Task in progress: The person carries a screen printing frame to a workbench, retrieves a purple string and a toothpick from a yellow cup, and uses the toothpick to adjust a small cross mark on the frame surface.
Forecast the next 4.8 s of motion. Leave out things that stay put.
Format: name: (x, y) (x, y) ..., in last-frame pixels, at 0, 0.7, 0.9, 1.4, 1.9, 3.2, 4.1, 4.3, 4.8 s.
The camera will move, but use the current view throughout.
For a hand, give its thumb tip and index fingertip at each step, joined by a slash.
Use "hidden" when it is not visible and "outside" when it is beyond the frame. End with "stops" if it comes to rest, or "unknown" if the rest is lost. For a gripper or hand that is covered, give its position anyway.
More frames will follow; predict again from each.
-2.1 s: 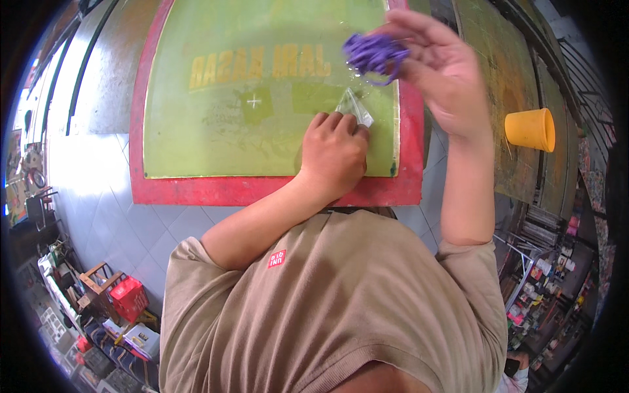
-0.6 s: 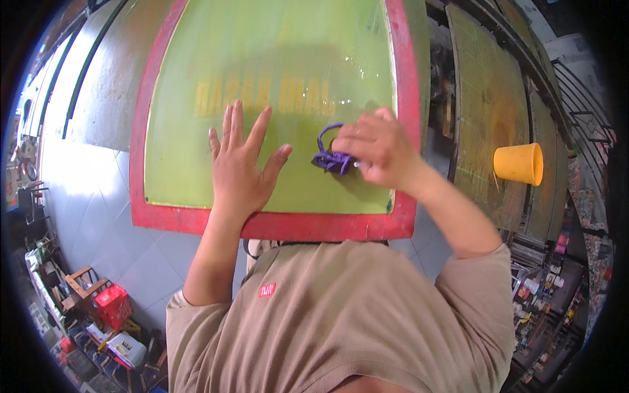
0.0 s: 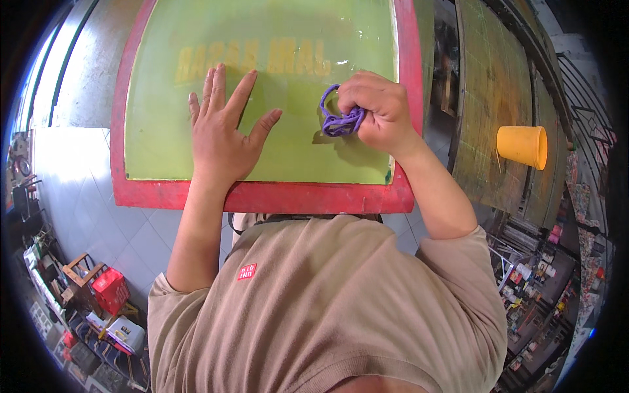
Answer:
purple string bundle: (341, 118) (354, 114) (357, 112) (363, 111) (368, 110) (384, 104) (410, 101) (414, 94) (371, 83)
clear plastic scrap: (351, 120) (351, 108) (352, 106) (354, 103) (359, 101) (376, 99) hidden hidden (387, 108)
right hand: (364, 109)/(348, 107) (370, 102)/(358, 101) (369, 100)/(361, 100) (370, 97)/(367, 99) (375, 96)/(373, 99) (392, 89)/(393, 94) (411, 85)/(413, 90) (416, 84)/(419, 83) (393, 97)/(379, 64)

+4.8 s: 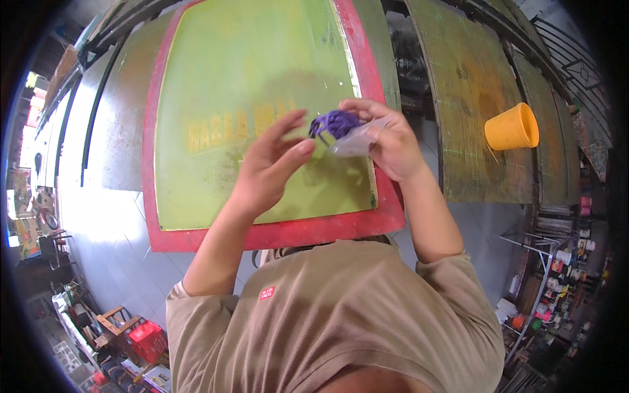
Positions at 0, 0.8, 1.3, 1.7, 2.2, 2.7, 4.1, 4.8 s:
purple string bundle: (335, 125) (253, 127) (315, 154) (329, 143) (282, 153) (290, 124) stops
clear plastic scrap: (356, 141) (451, 111) (456, 117) stops
wooden toothpick: (492, 155) (492, 155) (492, 155) hidden hidden hidden (486, 160) (246, 169)
left hand: (305, 144)/(301, 119) (236, 133)/(241, 114) (294, 168)/(290, 132) (159, 196)/(165, 179) (206, 187)/(192, 170) (211, 184)/(194, 170) (179, 203)/(171, 183) (205, 200)/(183, 174)
right hand: (360, 131)/(340, 107) (455, 147)/(452, 120) (334, 179)/(336, 134) (343, 172)/(319, 157) (302, 147)/(280, 140) (250, 148)/(220, 132) (492, 163)/(491, 159) (274, 164)/(262, 158)

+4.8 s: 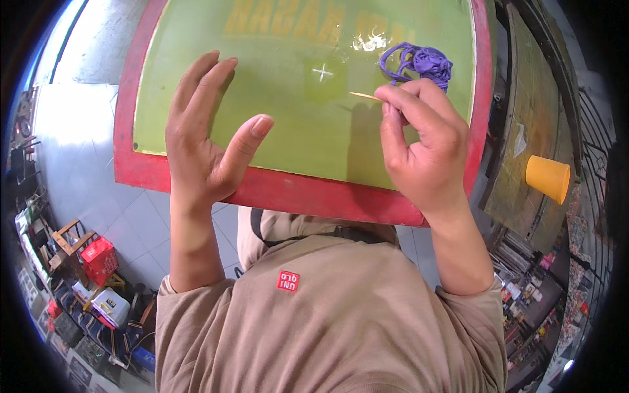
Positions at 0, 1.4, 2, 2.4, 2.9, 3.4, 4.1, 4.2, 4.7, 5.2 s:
wooden toothpick: (366, 96) (369, 101) (367, 108) (347, 83) (344, 84) (345, 88) (334, 78) (333, 76) (371, 62) (361, 61)
right hand: (395, 106)/(388, 91) (389, 116)/(382, 97) (384, 120)/(379, 100) (367, 102)/(361, 84) (369, 98)/(359, 83) (363, 103)/(358, 85) (359, 94)/(349, 78) (357, 94)/(348, 79) (387, 74)/(378, 62) (381, 72)/(370, 61)

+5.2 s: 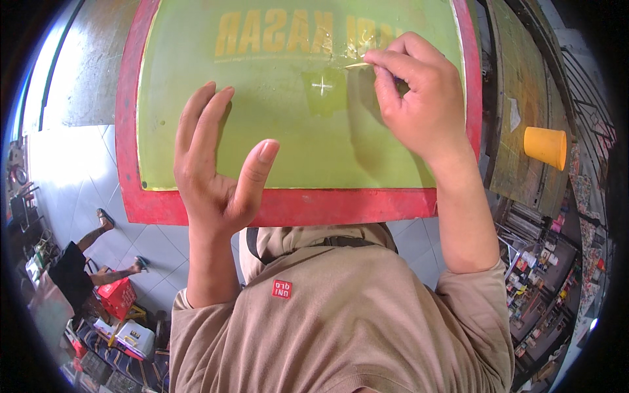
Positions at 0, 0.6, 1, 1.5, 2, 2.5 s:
purple string bundle: (423, 63) (423, 63) (423, 63) (423, 63) (423, 63) outside
wooden toothpick: (359, 65) (355, 67) (440, 83) (483, 136) (514, 148) (529, 144)
left hand: (270, 139)/(227, 94) (266, 138)/(225, 92) (317, 130)/(326, 57) (350, 89)/(365, 32) (322, 85)/(321, 17) outside
right hand: (381, 73)/(369, 64) (377, 75)/(365, 65) (452, 92)/(449, 80) (486, 148)/(490, 136) (513, 158)/(516, 151) (529, 154)/(542, 146)

